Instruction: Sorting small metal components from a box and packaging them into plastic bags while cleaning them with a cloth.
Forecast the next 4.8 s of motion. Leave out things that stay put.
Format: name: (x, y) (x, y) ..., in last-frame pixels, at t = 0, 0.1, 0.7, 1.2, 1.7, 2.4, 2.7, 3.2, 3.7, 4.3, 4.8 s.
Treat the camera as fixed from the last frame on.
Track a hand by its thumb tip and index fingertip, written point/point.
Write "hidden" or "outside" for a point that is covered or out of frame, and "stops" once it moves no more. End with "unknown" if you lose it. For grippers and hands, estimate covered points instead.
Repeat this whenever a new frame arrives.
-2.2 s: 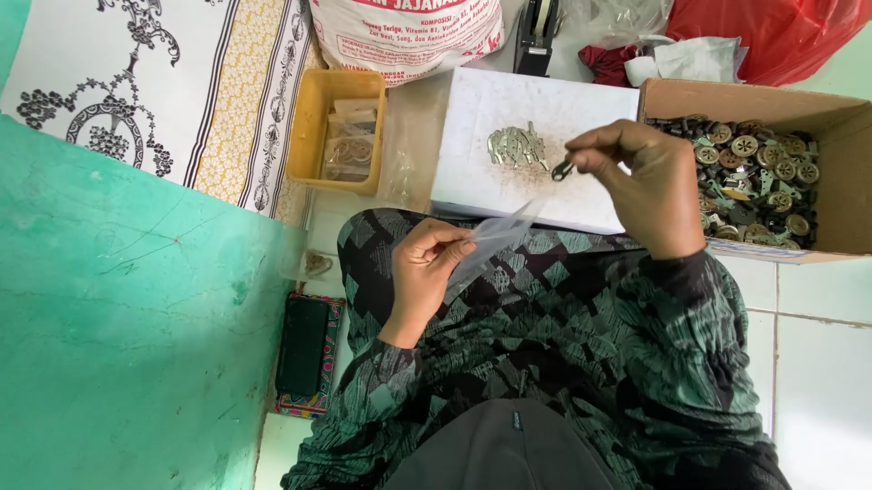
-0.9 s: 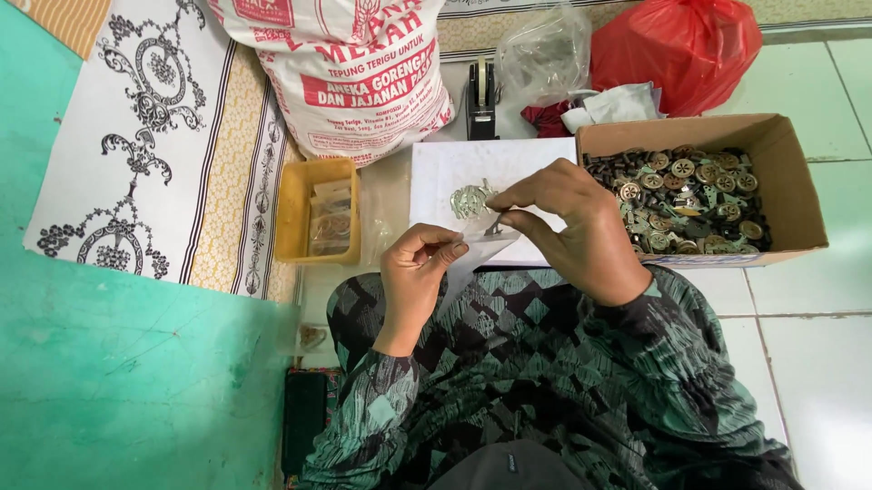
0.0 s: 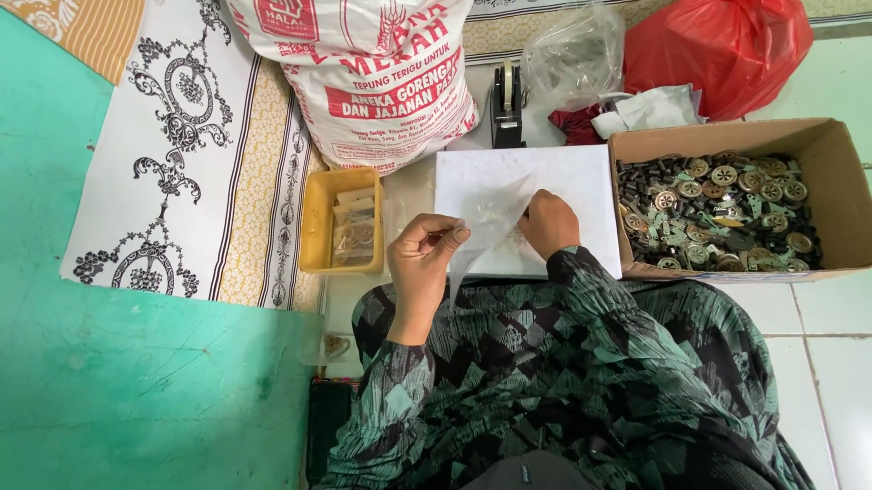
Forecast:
clear plastic bag: (486, 225) (496, 232) (522, 245) (510, 229) (501, 247) (477, 257) (430, 264) (420, 260) (486, 227) (524, 216) (510, 221)
small flat metal pieces: hidden hidden hidden (579, 162) (521, 213) hidden hidden hidden hidden hidden hidden
small flat metal pieces: hidden hidden hidden hidden hidden hidden (529, 215) (523, 216) (528, 222) (599, 170) (545, 192)
left hand: (469, 227)/(460, 224) (483, 230)/(473, 226) (507, 237)/(494, 233) (491, 231)/(479, 221) (495, 237)/(483, 224) (464, 242)/(455, 230) (407, 255)/(400, 247) (397, 252)/(387, 245) (463, 222)/(453, 210) (506, 209)/(494, 195) (501, 213)/(489, 199)
right hand: (525, 216)/(536, 218) (539, 214)/(544, 219) (558, 200)/(561, 194) (592, 148)/(603, 124) (538, 204)/(533, 190) (549, 164)/(548, 154) (543, 216)/(545, 200) (531, 224)/(531, 213) (540, 226)/(536, 216) (605, 166)/(607, 152) (547, 192)/(546, 180)

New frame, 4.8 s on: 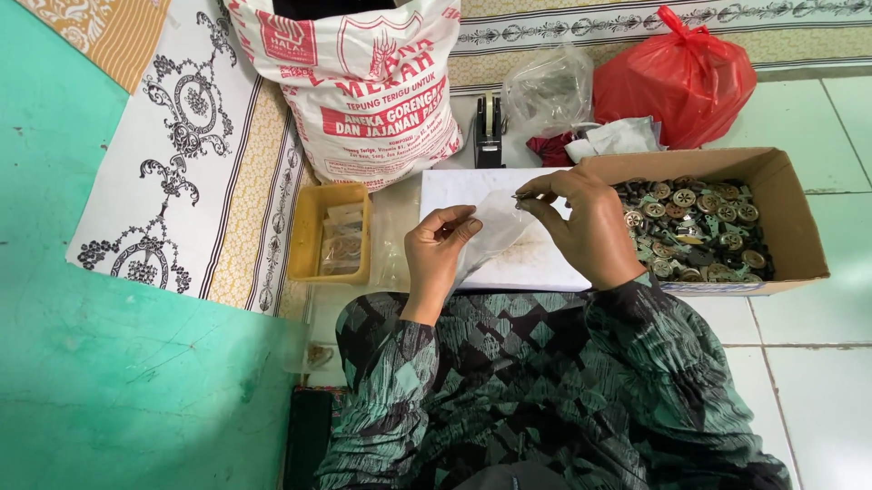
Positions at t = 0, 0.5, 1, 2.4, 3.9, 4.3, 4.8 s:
clear plastic bag: (492, 230) (471, 234) (457, 235) (466, 225) (472, 233) (469, 235) (424, 246)
small flat metal pieces: (522, 200) (483, 200) hidden hidden hidden hidden hidden
small flat metal pieces: hidden hidden hidden (519, 222) (483, 209) hidden hidden
left hand: (483, 222)/(473, 210) (461, 225)/(452, 214) (439, 228)/(430, 216) (443, 220)/(435, 209) (460, 226)/(450, 214) (454, 227)/(445, 215) (399, 231)/(390, 223)
right hand: (524, 201)/(523, 189) (489, 198)/(481, 185) (479, 192)/(473, 187) (510, 222)/(515, 224) (485, 205)/(484, 194) (481, 203)/(472, 200) (491, 186)/(490, 175)

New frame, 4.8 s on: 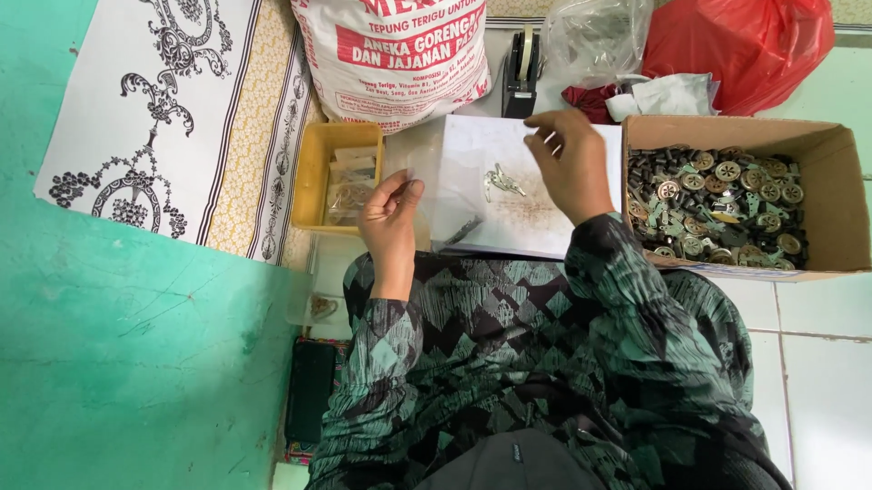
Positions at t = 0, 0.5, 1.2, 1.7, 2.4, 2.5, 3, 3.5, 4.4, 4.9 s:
clear plastic bag: (447, 201) (463, 195) (540, 198) (542, 199) (530, 199) (529, 197) (474, 196) (464, 196) (494, 186) (496, 194)
small flat metal pieces: hidden hidden (589, 155) (609, 161) (570, 178) (565, 179) hidden hidden hidden hidden
small flat metal pieces: hidden hidden hidden hidden hidden hidden (525, 188) (518, 186) (520, 194) (571, 137)
left hand: (420, 182)/(410, 171) (438, 188)/(428, 176) (514, 183)/(505, 170) (516, 182)/(507, 166) (510, 184)/(502, 167) (508, 184)/(502, 168) (443, 181)/(432, 167) (433, 180)/(422, 167) (472, 191)/(460, 175) (473, 194)/(462, 177)
right hand: (530, 137)/(530, 125) (510, 186)/(510, 174) (594, 162)/(600, 148) (628, 153)/(635, 134) (581, 174)/(572, 166) (575, 173)/(566, 165) (566, 168)/(564, 157) (538, 201)/(541, 190) (516, 208)/(520, 195) (571, 136)/(581, 127)

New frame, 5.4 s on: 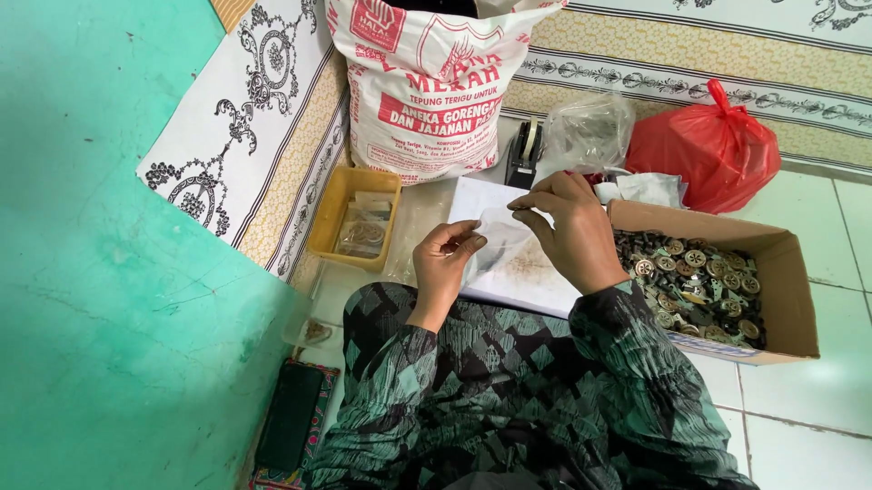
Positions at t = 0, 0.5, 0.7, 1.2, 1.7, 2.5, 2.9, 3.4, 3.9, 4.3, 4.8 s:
clear plastic bag: (497, 242) (490, 240) (493, 231) (554, 223) (560, 247) (529, 233) (529, 223) (527, 224) (525, 230) stops
left hand: (487, 237)/(476, 222) (478, 236)/(472, 225) (491, 255)/(466, 207) (544, 306)/(543, 285) (547, 328)/(549, 313) (502, 239)/(495, 215) (527, 267)/(539, 246) (542, 238)/(557, 222) (528, 200)/(534, 175) (520, 242)/(527, 225) (514, 233)/(522, 218)
right hand: (516, 210)/(519, 205) (501, 241)/(512, 225) (497, 236)/(513, 223) (586, 185)/(597, 179) (591, 205)/(600, 204) (547, 198)/(554, 193) (533, 269)/(533, 252) (529, 286)/(529, 260) (529, 287)/(528, 263) (555, 208)/(574, 188) (546, 177)/(546, 177)

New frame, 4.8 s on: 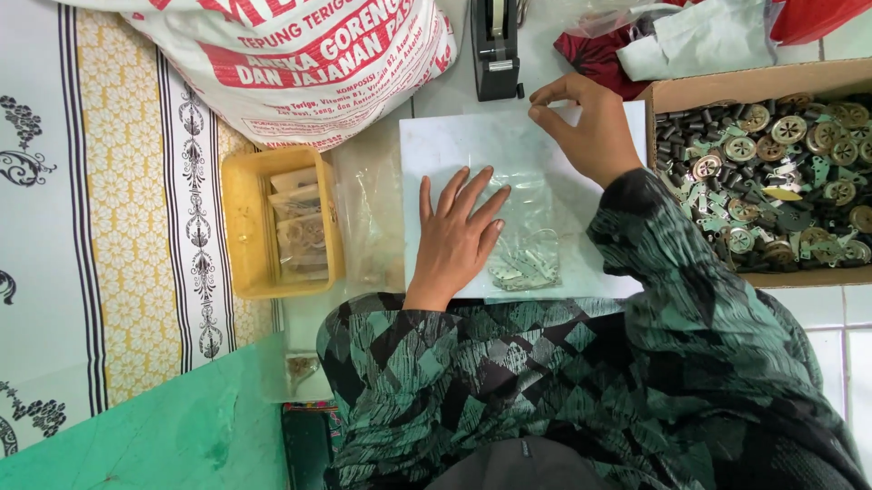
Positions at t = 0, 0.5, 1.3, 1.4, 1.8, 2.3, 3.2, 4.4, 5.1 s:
clear plastic bag: (520, 211) (512, 237) (511, 239) (515, 239) (517, 237) (518, 245) (516, 247) (520, 246) (527, 237)
left hand: (501, 219)/(508, 189) (455, 205)/(450, 182) (494, 225)/(485, 202) (492, 225)/(480, 192) (494, 226)/(475, 192) (490, 206)/(480, 186) (494, 217)/(487, 196) (499, 225)/(497, 219) (509, 251)/(510, 233)
right hand: (534, 107)/(534, 104) (532, 224)/(535, 223) (513, 216)/(511, 199) (523, 204)/(521, 187) (525, 195)/(531, 174) (526, 197)/(532, 189) (537, 211)/(538, 194) (542, 219)/(543, 212) (554, 222)/(543, 217)

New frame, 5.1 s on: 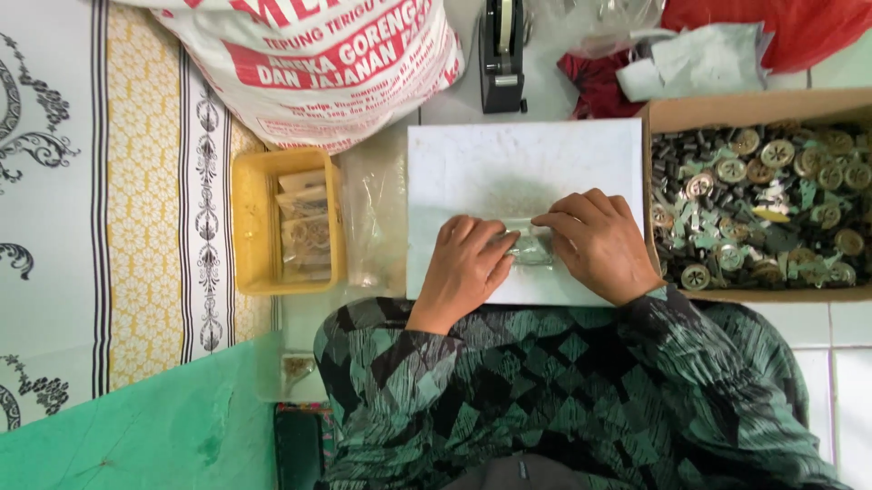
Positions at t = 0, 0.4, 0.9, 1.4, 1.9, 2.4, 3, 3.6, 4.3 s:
strip of clear tape: hidden hidden (509, 66) (512, 87) (511, 110) (529, 221) (525, 241) (521, 240) hidden
left hand: (511, 255)/(512, 238) (512, 250)/(513, 237) (506, 248)/(509, 232) (507, 251)/(509, 234) (509, 248)/(511, 238) (512, 254)/(512, 240) (511, 255)/(513, 243) (508, 255)/(513, 243) (502, 251)/(488, 214)
right hand: (555, 229)/(545, 223) (537, 95)/(545, 81) (509, 69)/(515, 77) (516, 86)/(523, 92) (517, 108)/(533, 118) (537, 217)/(541, 218) (532, 240)/(541, 239) (533, 238)/(528, 233) (544, 251)/(547, 243)

